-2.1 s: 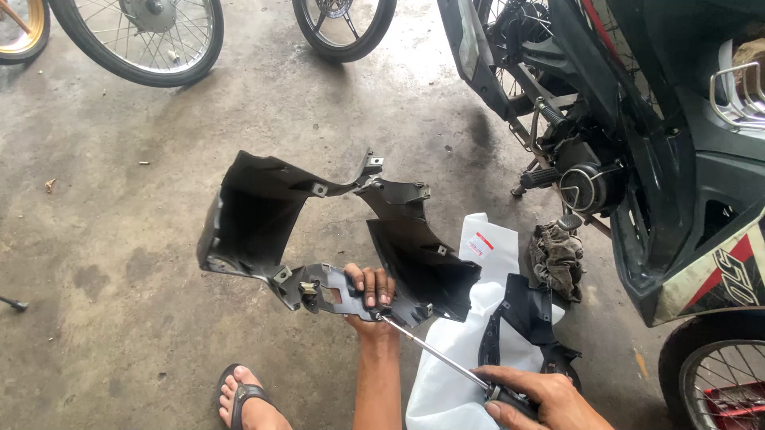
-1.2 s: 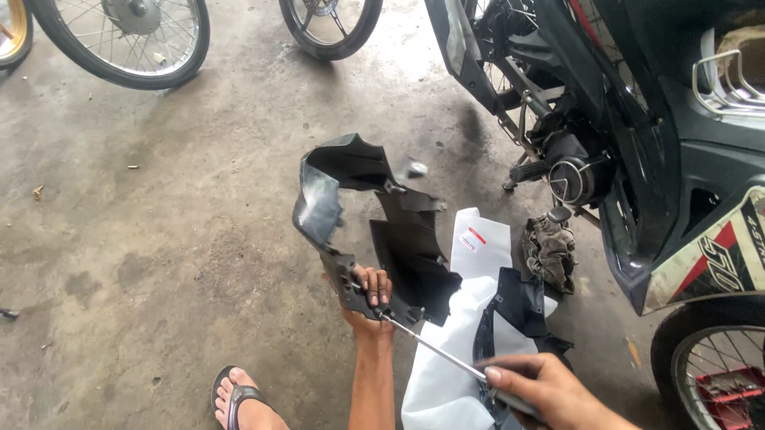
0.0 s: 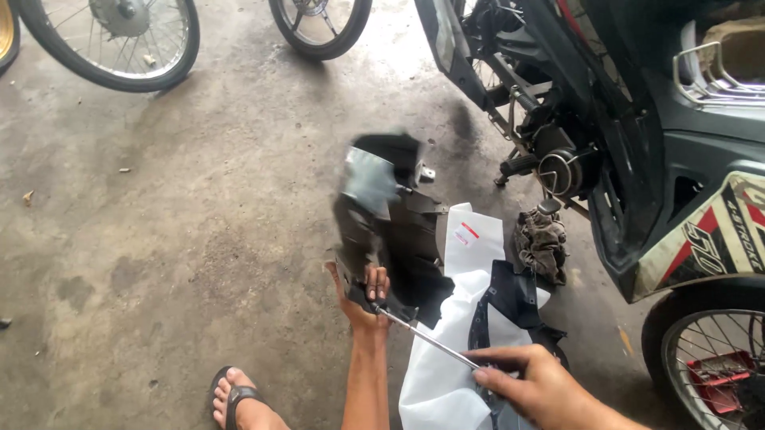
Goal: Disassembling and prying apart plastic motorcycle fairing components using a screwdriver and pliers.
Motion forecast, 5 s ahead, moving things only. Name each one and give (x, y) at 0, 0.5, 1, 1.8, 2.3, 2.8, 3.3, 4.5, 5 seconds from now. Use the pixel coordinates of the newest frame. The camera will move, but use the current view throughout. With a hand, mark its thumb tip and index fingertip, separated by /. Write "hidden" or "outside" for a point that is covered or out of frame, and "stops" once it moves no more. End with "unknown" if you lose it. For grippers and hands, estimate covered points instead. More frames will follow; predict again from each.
black plastic fairing assembly: (385, 227) (388, 221) (396, 230) (416, 228) (408, 264) (414, 257) (437, 249) (410, 271) (401, 278)
long screwdriver: (454, 355) (461, 354) (458, 360) (485, 330) (503, 315) (511, 320) (542, 326) (488, 356) (479, 359)
left hand: (327, 263)/(360, 280) (328, 263)/(362, 278) (339, 262)/(370, 283) (363, 245)/(386, 262) (413, 279)/(408, 255) (419, 278)/(415, 251) (435, 283)/(431, 248) (405, 299)/(405, 283) (397, 302)/(396, 289)
right hand: (479, 375)/(466, 351) (489, 362)/(477, 347) (477, 377)/(467, 354) (515, 354)/(503, 335) (535, 327)/(520, 325) (550, 323)/(535, 330) (576, 332)/(566, 341) (526, 357)/(510, 367) (508, 382)/(495, 370)

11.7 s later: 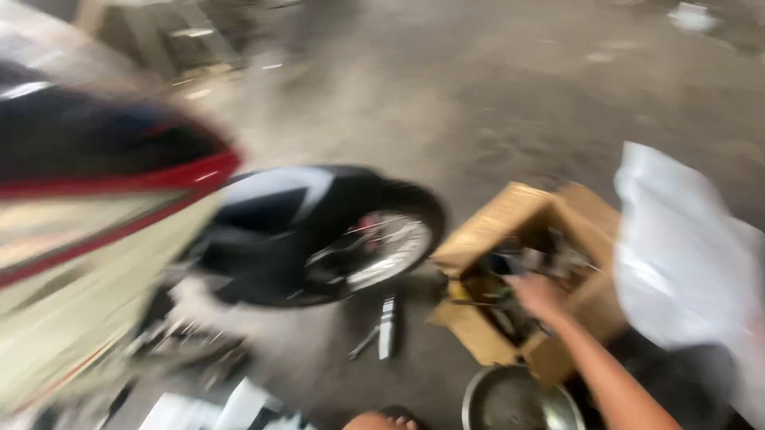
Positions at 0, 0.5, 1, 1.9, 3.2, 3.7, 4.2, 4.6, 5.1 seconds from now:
green-handled pliers: hidden hidden (342, 306) outside outside outside outside outside outside
right hand: (510, 282)/(516, 293) (435, 222)/(416, 207) (356, 290)/(335, 264) outside outside outside outside outside outside

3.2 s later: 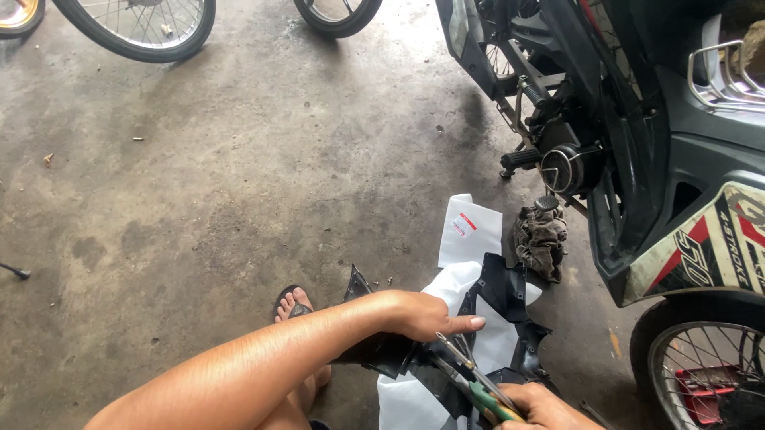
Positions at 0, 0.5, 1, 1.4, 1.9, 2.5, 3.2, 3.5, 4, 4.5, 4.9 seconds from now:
black plastic fairing assembly: (400, 346) (438, 340) (449, 281) (455, 276) (450, 252) (434, 255) (449, 224) (465, 223) (461, 229) (451, 237) (444, 244)
long screwdriver: (482, 380) (509, 350) (541, 343) (535, 339) (515, 329) (477, 235) (539, 281) (562, 284) (569, 283) (568, 282) (563, 286)
green-handled pliers: (476, 389) (488, 364) (506, 356) (501, 351) (489, 338) (454, 336) (445, 314) (452, 310) stops
left hand: (479, 324)/(429, 335) (500, 274)/(473, 265) (516, 343)/(525, 373) (544, 322)/(552, 345) (526, 318)/(522, 332) (474, 320)/(468, 321) (463, 333)/(467, 285) (457, 330)/(468, 280) (465, 336)/(480, 307) (461, 332)/(461, 303) (457, 332)/(461, 299)
right hand: (495, 424)/(497, 421) (501, 400)/(495, 407) (513, 373)/(493, 372) (506, 349)/(492, 358) (508, 336)/(492, 352) (452, 244)/(494, 226) (514, 259)/(510, 261) (534, 259)/(527, 257) (541, 260)/(534, 252) stops

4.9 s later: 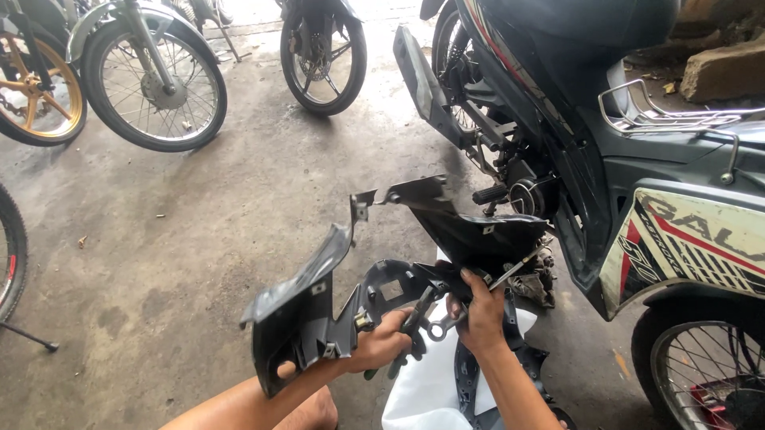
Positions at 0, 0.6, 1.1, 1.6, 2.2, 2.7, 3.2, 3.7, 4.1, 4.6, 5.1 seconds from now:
black plastic fairing assembly: (391, 265) (389, 269) (387, 263) (372, 261) (346, 297) (340, 315) (345, 315) (345, 312) (346, 310) (348, 313) (353, 315)
long screwdriver: (490, 290) (496, 288) (497, 279) (524, 298) (419, 345) (400, 376) (399, 372) (400, 371) (401, 371) (402, 370) (403, 378)
green-handled pliers: (409, 330) (410, 329) (410, 324) (394, 321) (354, 350) (349, 365) (352, 364) (353, 360) (353, 359) (349, 359) (351, 369)
left hand: (408, 343)/(416, 316) (410, 335)/(424, 325) (448, 335)/(432, 336) (430, 324)/(408, 333) (379, 348)/(368, 352) (370, 364)/(360, 365) (372, 363)/(364, 363) (372, 362)/(364, 362) (373, 361)/(365, 361) (367, 362)/(360, 362) (369, 370)/(362, 372)
right hand: (465, 270)/(461, 263) (465, 273)/(459, 266) (466, 260)/(456, 254) (500, 276)/(496, 289) (413, 379)/(422, 359) (403, 393)/(409, 383) (405, 390)/(408, 378) (405, 388)/(409, 379) (406, 388)/(410, 380) (413, 380)/(409, 382) (406, 397)/(409, 386)

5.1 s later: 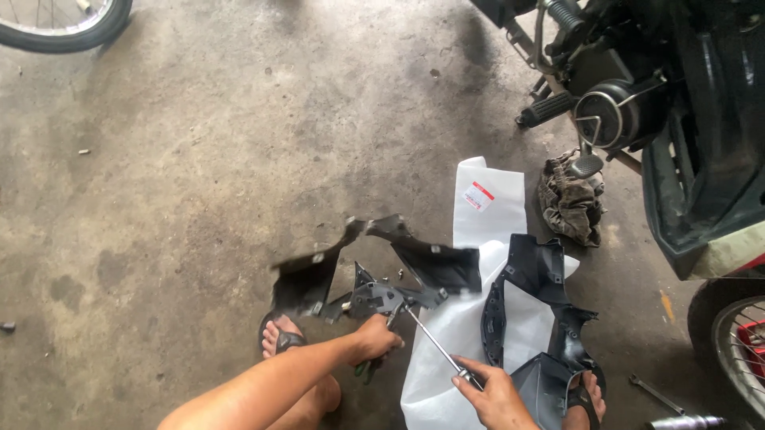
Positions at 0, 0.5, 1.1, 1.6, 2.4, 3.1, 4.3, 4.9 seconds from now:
black plastic fairing assembly: (374, 275) (382, 277) (383, 282) (383, 281) (381, 281) (374, 274) (463, 245) (481, 227)
long screwdriver: (447, 355) (446, 356) (441, 355) (440, 353) (438, 352) (433, 352) (581, 319) (588, 327)
green-handled pliers: (380, 342) (382, 343) (385, 345) (383, 342) (378, 337) (376, 333) (443, 385) (466, 399)
left hand: (402, 342)/(394, 344) (403, 348)/(396, 348) (402, 348)/(392, 339) (398, 344)/(390, 337) (391, 338)/(384, 325) (388, 330)/(380, 318) (460, 382)/(475, 369) (480, 395)/(500, 383)
right hand: (455, 381)/(454, 362) (454, 385)/(450, 356) (443, 361)/(440, 353) (454, 380)/(438, 357) (449, 382)/(445, 352) (442, 375)/(437, 367) (546, 312)/(533, 319) (556, 312)/(549, 317)

